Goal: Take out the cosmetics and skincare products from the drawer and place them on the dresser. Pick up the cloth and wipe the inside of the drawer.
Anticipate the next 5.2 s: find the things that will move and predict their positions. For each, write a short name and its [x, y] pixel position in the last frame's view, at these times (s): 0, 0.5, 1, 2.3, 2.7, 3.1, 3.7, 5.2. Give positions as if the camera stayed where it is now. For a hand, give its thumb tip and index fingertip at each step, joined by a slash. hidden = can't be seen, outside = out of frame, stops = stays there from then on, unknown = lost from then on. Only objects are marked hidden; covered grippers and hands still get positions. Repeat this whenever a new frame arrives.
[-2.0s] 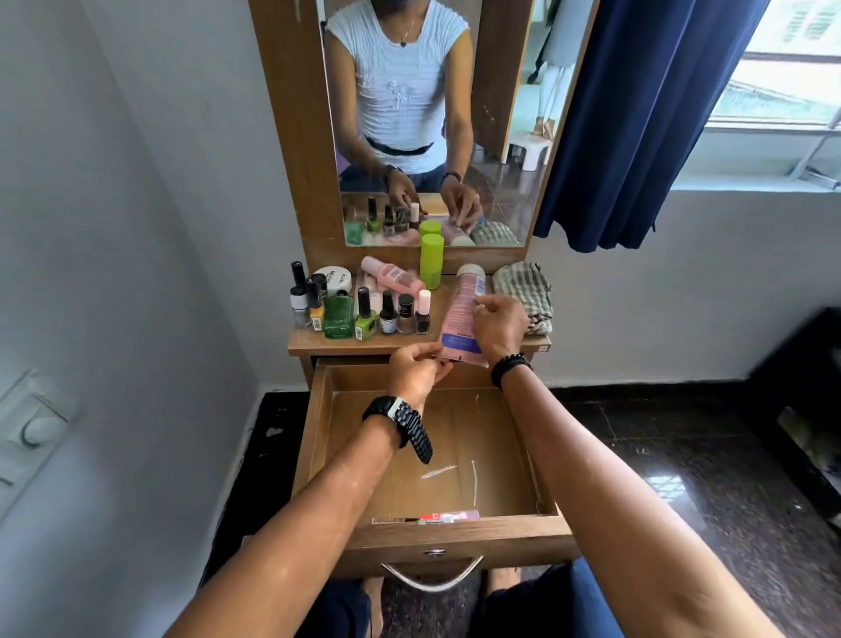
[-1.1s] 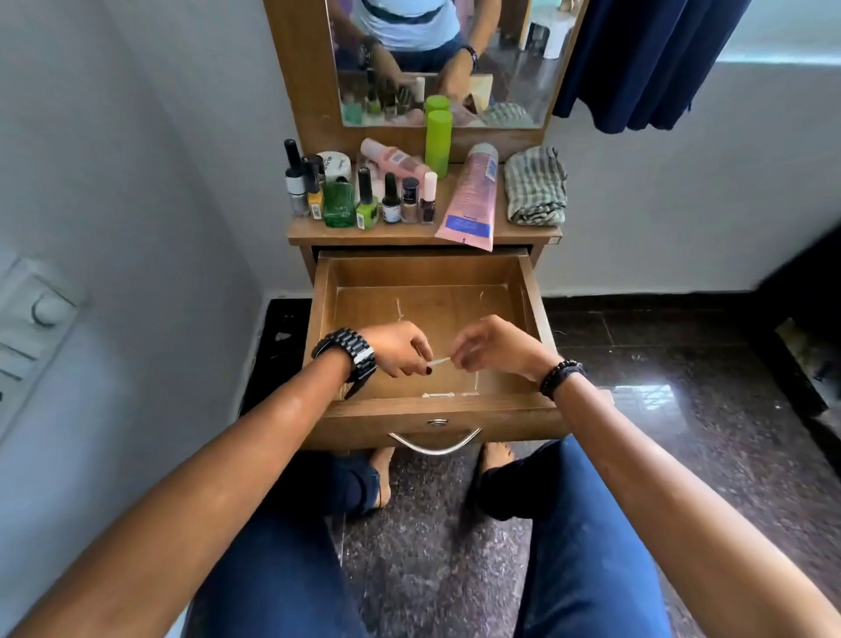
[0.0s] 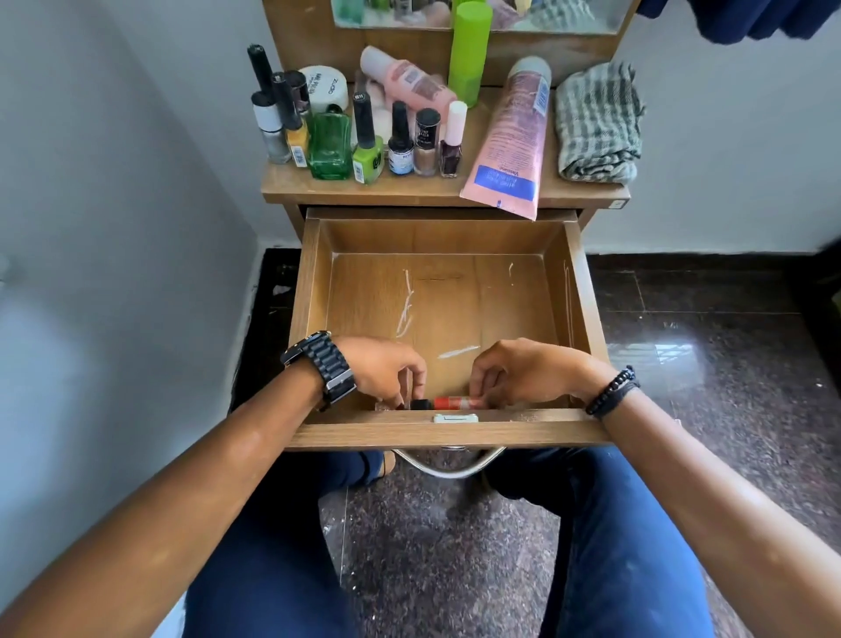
large pink tube with blue label: [513, 141] [513, 141] [513, 141] [513, 141] [513, 141] [513, 141] [522, 122] [518, 132]
orange-capped lip balm: [455, 403] [471, 307] [486, 99] [479, 117] stops
slim black-capped lip gloss: [409, 405] [427, 309] [429, 151] [486, 121] [477, 96] [476, 109] hidden hidden
green and white checked cloth: [599, 122] [599, 122] [599, 122] [599, 122] [599, 122] [599, 122] [599, 122] [524, 296]
left hand: [400, 403]/[418, 401] [432, 307]/[437, 305] [441, 158]/[432, 153] [504, 161]/[479, 125] [490, 209]/[481, 161] [482, 214]/[474, 164] [476, 200]/[481, 154] [539, 298]/[538, 282]
right hand: [475, 405]/[469, 401] [494, 330]/[479, 314] [481, 84]/[498, 117] [483, 119]/[488, 128] [476, 78]/[481, 76] [474, 77]/[492, 93] [509, 171]/[524, 127] [537, 380]/[551, 310]

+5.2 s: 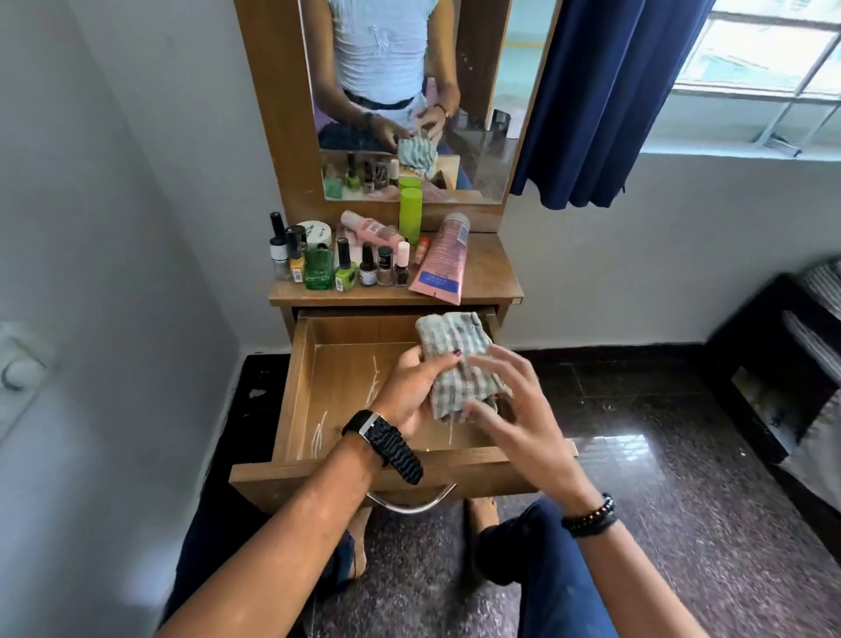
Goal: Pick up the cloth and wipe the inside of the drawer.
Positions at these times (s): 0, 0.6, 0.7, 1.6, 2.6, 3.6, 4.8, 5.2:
green and white checked cloth: [457, 363] [415, 390] [406, 392] [332, 361] [335, 418] [331, 436] [328, 362] [335, 427]
left hand: [459, 355]/[461, 348] [345, 399]/[342, 388] [334, 411]/[337, 390] [280, 395]/[285, 381] [275, 403]/[286, 386] [283, 404]/[280, 384] stops
right hand: [457, 401]/[462, 357] [415, 380]/[412, 362] [406, 382]/[400, 364] [324, 348]/[314, 343] [305, 426]/[313, 415] [300, 450]/[309, 451] [317, 352]/[316, 355] [313, 432]/[314, 432]

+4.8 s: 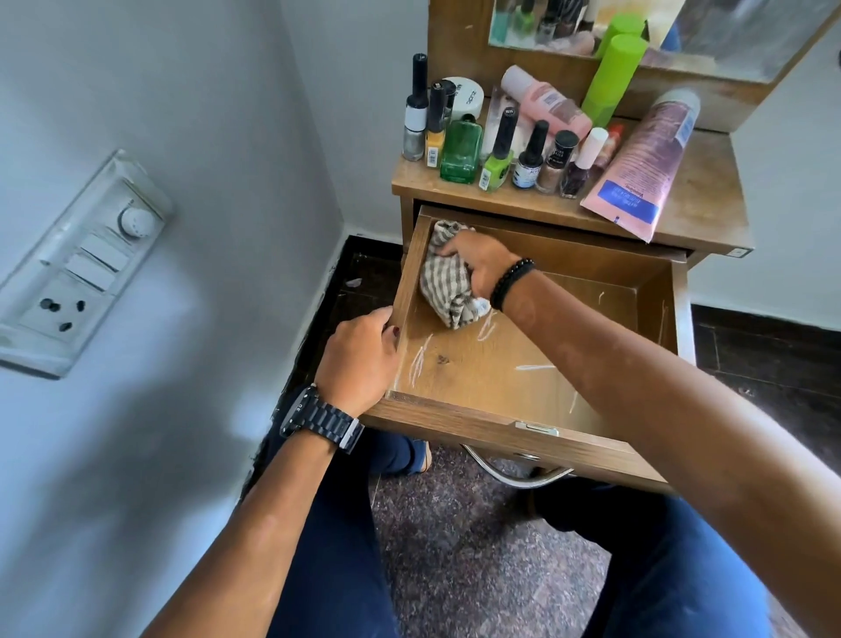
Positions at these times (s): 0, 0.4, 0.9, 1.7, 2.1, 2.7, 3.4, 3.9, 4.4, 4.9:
green and white checked cloth: [449, 279] [448, 363] [442, 371] [479, 272] [577, 297] [486, 256] [447, 256] [568, 270] [444, 269] [603, 275]
right hand: [435, 261]/[434, 263] [417, 356]/[419, 356] [415, 362]/[411, 369] [477, 238]/[497, 243] [605, 263]/[618, 273] [513, 237]/[513, 241] [486, 280]/[450, 259] [585, 261]/[579, 268] [463, 264]/[437, 271] [613, 268]/[597, 257]

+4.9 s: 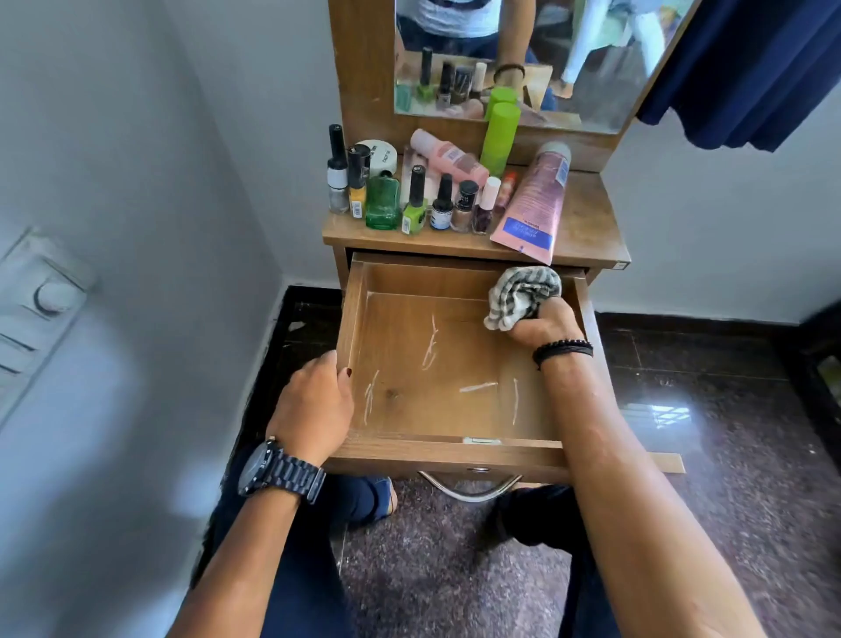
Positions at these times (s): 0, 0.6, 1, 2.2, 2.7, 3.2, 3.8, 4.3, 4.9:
green and white checked cloth: [520, 296] [450, 297] [520, 296] [588, 293] [626, 401] [607, 294] [614, 401] [596, 296] [579, 417]
left hand: [344, 360]/[338, 354] [347, 363]/[343, 367] [350, 363]/[341, 361] [444, 381]/[435, 392] [442, 385]/[431, 400] stops
right hand: [528, 289]/[512, 281] [463, 282]/[436, 282] [537, 276]/[526, 280] [593, 298]/[550, 289] [599, 393]/[574, 387] [568, 318]/[558, 320] [582, 411]/[577, 410] [556, 321]/[550, 320] [581, 402]/[561, 409]

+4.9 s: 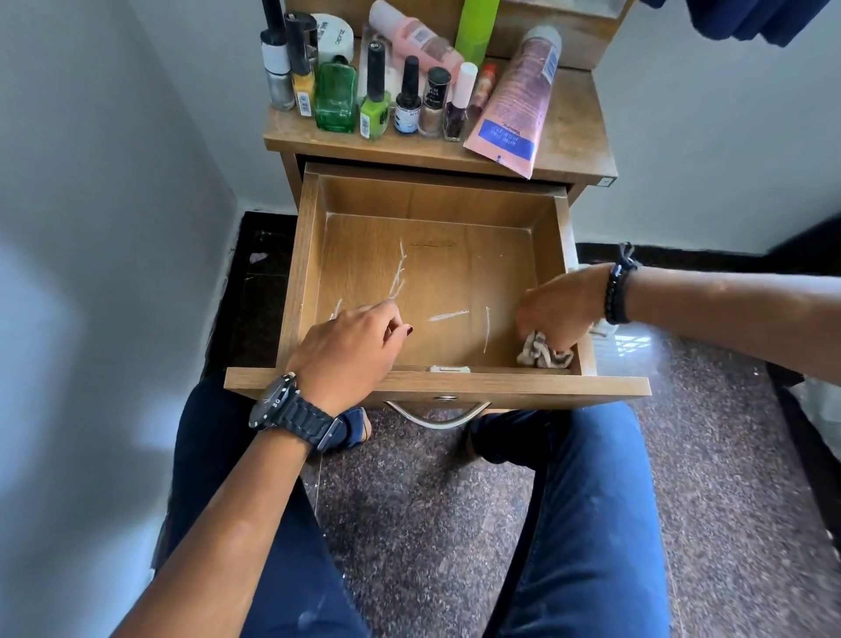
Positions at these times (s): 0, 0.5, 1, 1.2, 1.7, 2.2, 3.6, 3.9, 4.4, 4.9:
green and white checked cloth: [549, 345] [532, 298] [555, 345] [548, 346] [509, 349] [419, 349] [368, 277] [350, 299] [350, 320] [353, 290]
left hand: [409, 316]/[397, 327] [394, 308]/[396, 314] [317, 296]/[358, 279] [300, 298]/[346, 274] [295, 297]/[331, 262] [288, 294]/[319, 277] [287, 285]/[292, 279] [280, 287]/[288, 280] [279, 293]/[293, 284] [287, 294]/[293, 285]
right hand: [553, 329]/[532, 337] [525, 305]/[521, 295] [518, 335]/[534, 346] [507, 333]/[503, 337] [466, 352]/[451, 353] [388, 344]/[378, 348] [348, 260]/[332, 244] [358, 296]/[319, 285] [357, 328]/[324, 339] [364, 298]/[320, 285]

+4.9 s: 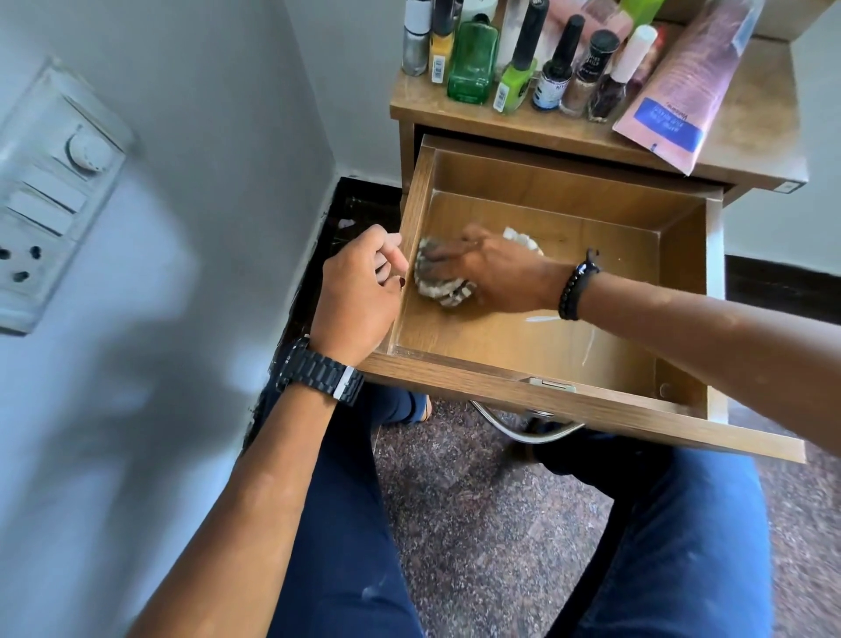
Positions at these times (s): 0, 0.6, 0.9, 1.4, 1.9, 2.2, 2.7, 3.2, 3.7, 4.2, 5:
green and white checked cloth: [451, 276] [456, 219] [450, 257] [496, 222] [491, 340] [518, 229] [526, 355] [551, 247] [562, 312] [543, 337] [592, 333]
left hand: [390, 273]/[400, 265] [400, 276]/[409, 266] [399, 275]/[409, 265] [408, 279]/[419, 268] [417, 284]/[428, 260] [427, 289]/[440, 259] [485, 300]/[472, 285] [470, 300]/[474, 290] stops
right hand: [461, 286]/[418, 266] [469, 216]/[432, 204] [466, 260]/[428, 244] [516, 224]/[467, 201] [507, 347]/[463, 337] [548, 231]/[500, 206] [550, 345]/[494, 343] [581, 258]/[527, 234] [585, 313]/[535, 304] [557, 334]/[513, 332] [616, 317]/[569, 311]

